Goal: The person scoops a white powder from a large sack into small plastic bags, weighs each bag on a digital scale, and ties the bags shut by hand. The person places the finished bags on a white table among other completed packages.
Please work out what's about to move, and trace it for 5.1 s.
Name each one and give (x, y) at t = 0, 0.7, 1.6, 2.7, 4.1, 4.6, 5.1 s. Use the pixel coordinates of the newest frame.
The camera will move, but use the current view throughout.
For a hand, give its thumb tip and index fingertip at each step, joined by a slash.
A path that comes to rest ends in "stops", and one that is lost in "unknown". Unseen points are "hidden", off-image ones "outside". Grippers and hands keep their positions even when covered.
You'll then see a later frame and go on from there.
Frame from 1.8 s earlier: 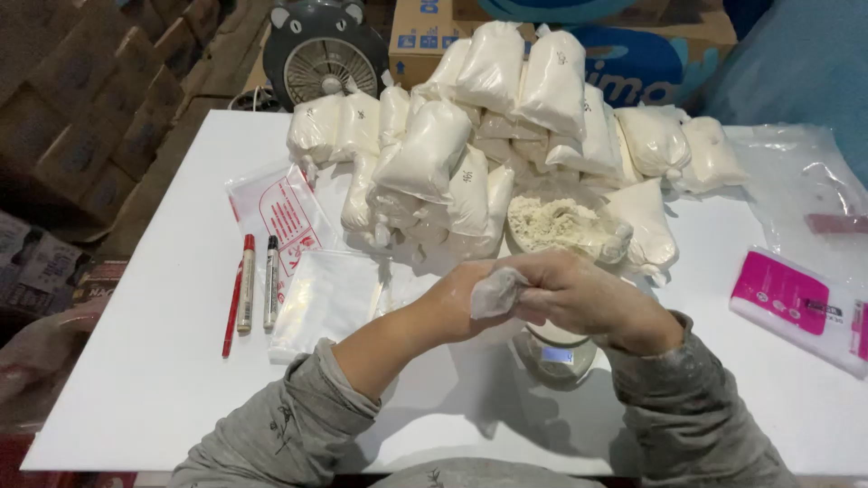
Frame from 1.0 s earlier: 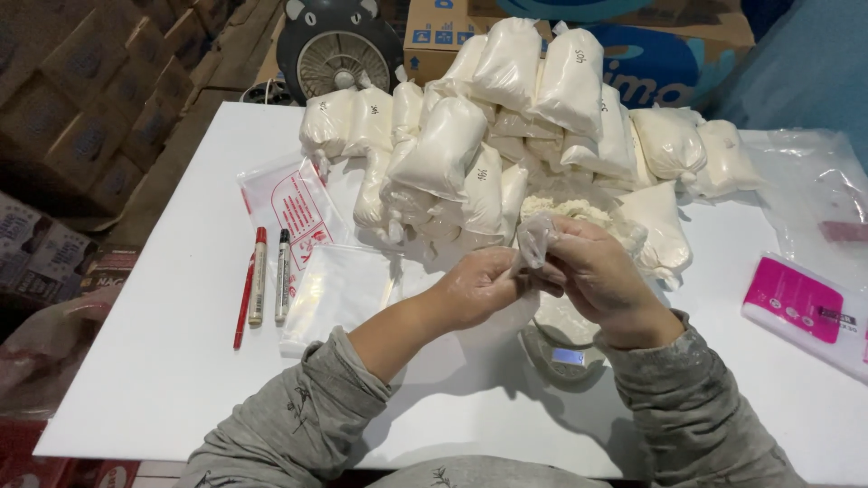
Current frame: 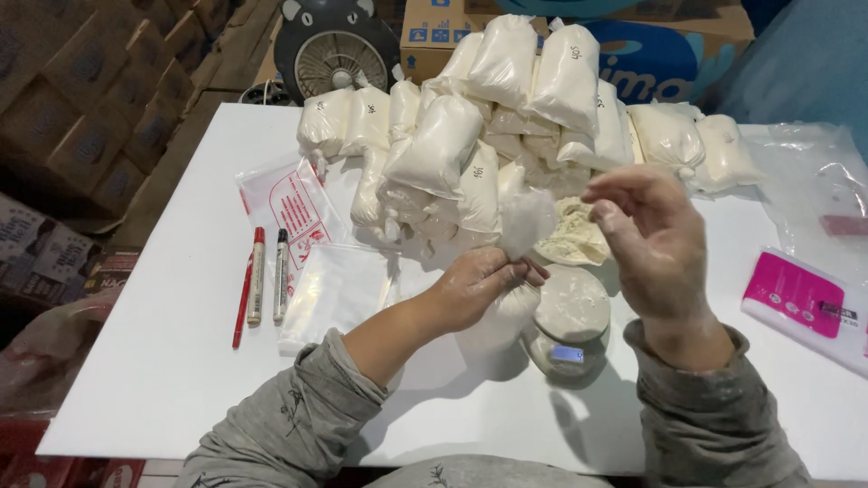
left hand: (536, 266)/(534, 285) (529, 315)/(529, 305) (516, 281)/(514, 293) (527, 290)/(528, 271) (514, 280)/(516, 260) (515, 284)/(496, 258) (510, 291)/(488, 300)
right hand: (599, 205)/(593, 181) (517, 285)/(538, 279) (512, 288)/(514, 280) (535, 283)/(537, 309) (508, 291)/(518, 276) (526, 277)/(528, 274) (510, 302)/(529, 303)

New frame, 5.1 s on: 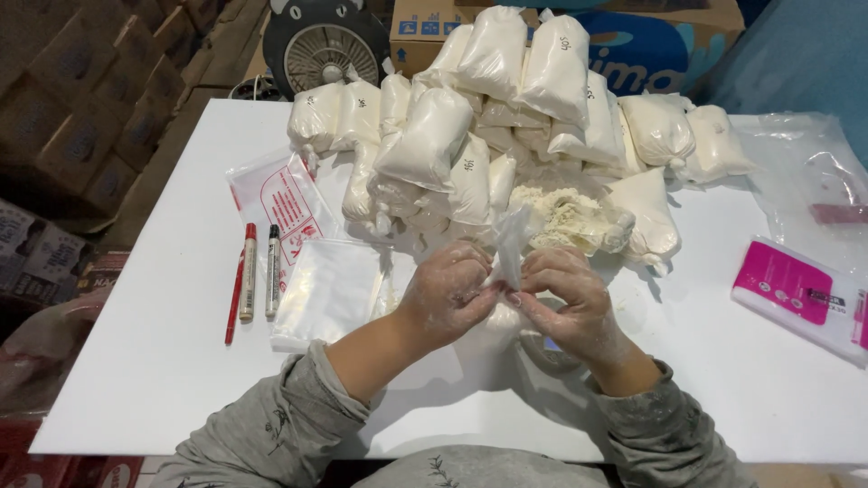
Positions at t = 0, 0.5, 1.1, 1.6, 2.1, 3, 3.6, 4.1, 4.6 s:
small clear plastic bag of white powder: (495, 325) (490, 327) (492, 323) (491, 327) (504, 272) (478, 263) (502, 275) (492, 295) (479, 276)
left hand: (501, 285)/(479, 294) (505, 288)/(491, 292) (532, 317)/(523, 293) (518, 252)/(526, 235) (452, 184)/(479, 186) (415, 186)/(451, 195) (462, 188)/(468, 211) (453, 235)/(497, 246) (408, 190)/(460, 204)
right hand: (501, 296)/(520, 296) (501, 300)/(522, 305) (513, 283)/(515, 284) (535, 299)/(534, 252) (499, 321)/(552, 263) (489, 358)/(560, 233) (537, 346)/(536, 248) (540, 266)/(493, 313) (474, 330)/(522, 258)

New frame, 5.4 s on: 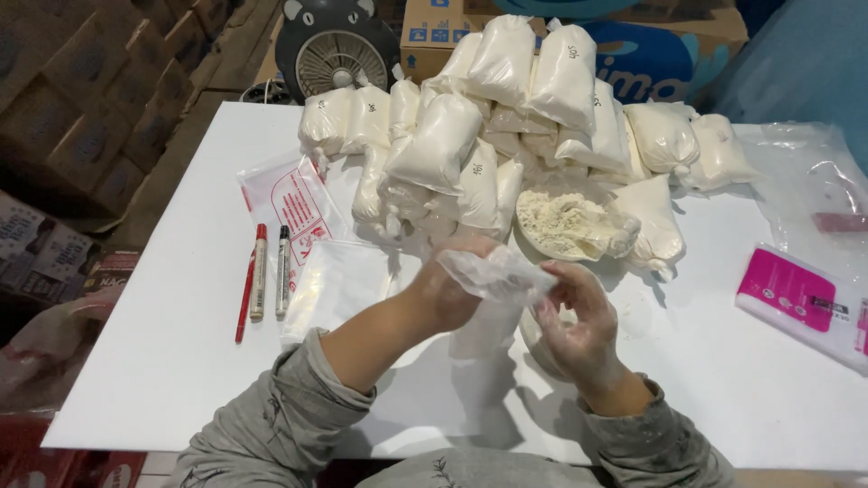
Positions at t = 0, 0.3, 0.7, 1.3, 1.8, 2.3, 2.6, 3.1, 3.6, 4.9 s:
small clear plastic bag of white powder: (486, 319) (500, 342) (495, 335) (482, 347) (483, 344) (503, 335) (498, 324) (490, 314) (498, 324) (495, 324)
left hand: (499, 245)/(515, 267) (542, 293)/(533, 305) (543, 329)/(546, 319) (529, 319)/(504, 324) (516, 319)/(519, 323) (526, 315)/(539, 321) (521, 289)/(523, 280) (504, 270)/(509, 252) (528, 302)/(521, 290) (513, 288)/(508, 276)
right hand: (533, 302)/(546, 266) (505, 319)/(518, 261) (534, 282)/(537, 340) (505, 288)/(508, 288) (513, 311)/(501, 293) (561, 301)/(559, 284) (523, 258)/(530, 254) (514, 277)/(516, 270) (535, 297)/(535, 316) (529, 293)/(525, 275)

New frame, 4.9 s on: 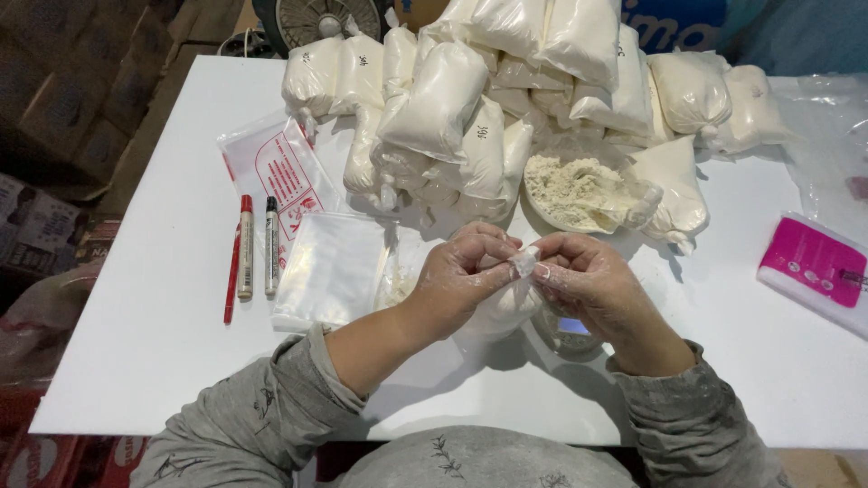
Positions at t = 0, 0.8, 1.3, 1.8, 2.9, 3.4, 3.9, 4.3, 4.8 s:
left hand: (519, 269)/(514, 255) (528, 286)/(530, 279) (521, 290)/(511, 294) (507, 261)/(504, 263) (519, 272)/(525, 267) (524, 266)/(534, 252) (514, 275)/(522, 259) (520, 276)/(525, 265) (521, 279)/(522, 266)
right hand: (536, 272)/(533, 253) (530, 281)/(537, 269) (535, 311)/(539, 298) (514, 290)/(523, 279) (561, 279)/(541, 284) (506, 304)/(509, 296) (509, 300)/(517, 298) (511, 310)/(519, 306) (528, 290)/(529, 278)

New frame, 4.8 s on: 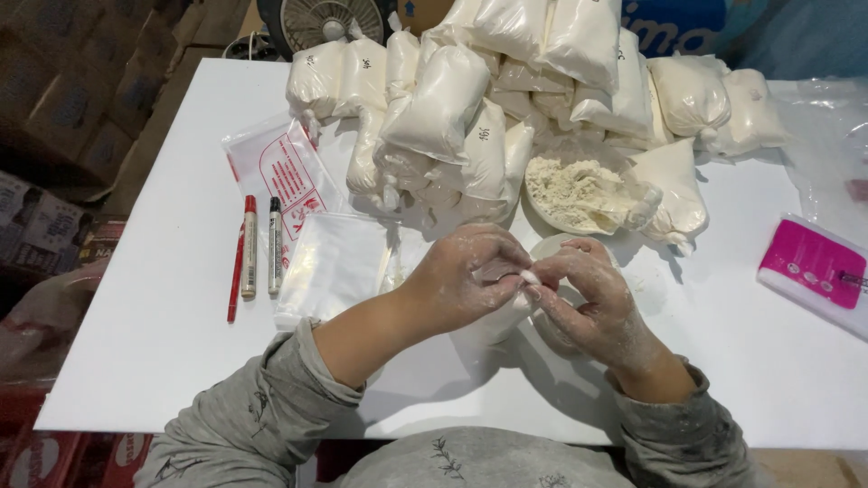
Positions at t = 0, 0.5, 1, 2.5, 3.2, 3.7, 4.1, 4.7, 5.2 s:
small clear plastic bag of white powder: (495, 314) (503, 308) (499, 314) (503, 317) (507, 313) (511, 311) (507, 312) (514, 313) (506, 302)
left hand: (523, 277)/(525, 263) (517, 281)/(532, 241) (527, 283)/(523, 199) (525, 281)/(539, 260) (521, 277)/(523, 267) (527, 277)/(530, 262) (523, 276)/(529, 263) (532, 287)/(543, 287) (538, 293)/(530, 282)
right hand: (530, 287)/(531, 275) (544, 270)/(547, 259) (540, 278)/(545, 271) (526, 282)/(535, 269) (541, 273)/(549, 276) (543, 265)/(552, 270) (536, 280)/(544, 264) (547, 294)/(543, 301) (553, 279)/(553, 290)

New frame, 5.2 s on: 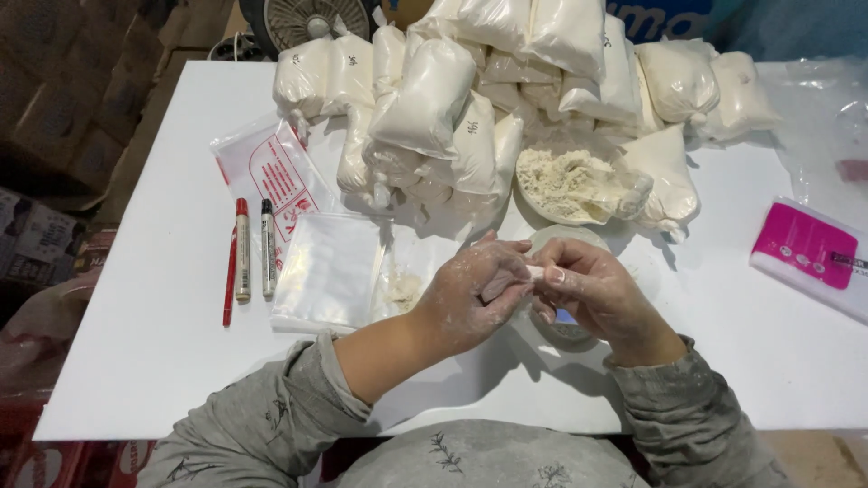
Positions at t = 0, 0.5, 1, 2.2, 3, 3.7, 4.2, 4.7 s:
small clear plastic bag of white powder: (499, 297) (503, 298) (510, 297) (499, 267) (496, 247) (491, 259) (498, 255) (503, 252)
left hand: (531, 287)/(523, 276) (538, 291)/(530, 279) (546, 293)/(538, 267) (494, 325)/(500, 239) (494, 251)/(469, 233) (440, 233)/(445, 255) (499, 274)/(465, 214) (507, 283)/(481, 213)
right hand: (546, 272)/(546, 283) (538, 274)/(538, 295) (567, 277)/(559, 303) (485, 283)/(514, 229) (506, 264)/(537, 198) (535, 241)/(541, 222) (538, 225)/(538, 222) (547, 217)/(546, 218)

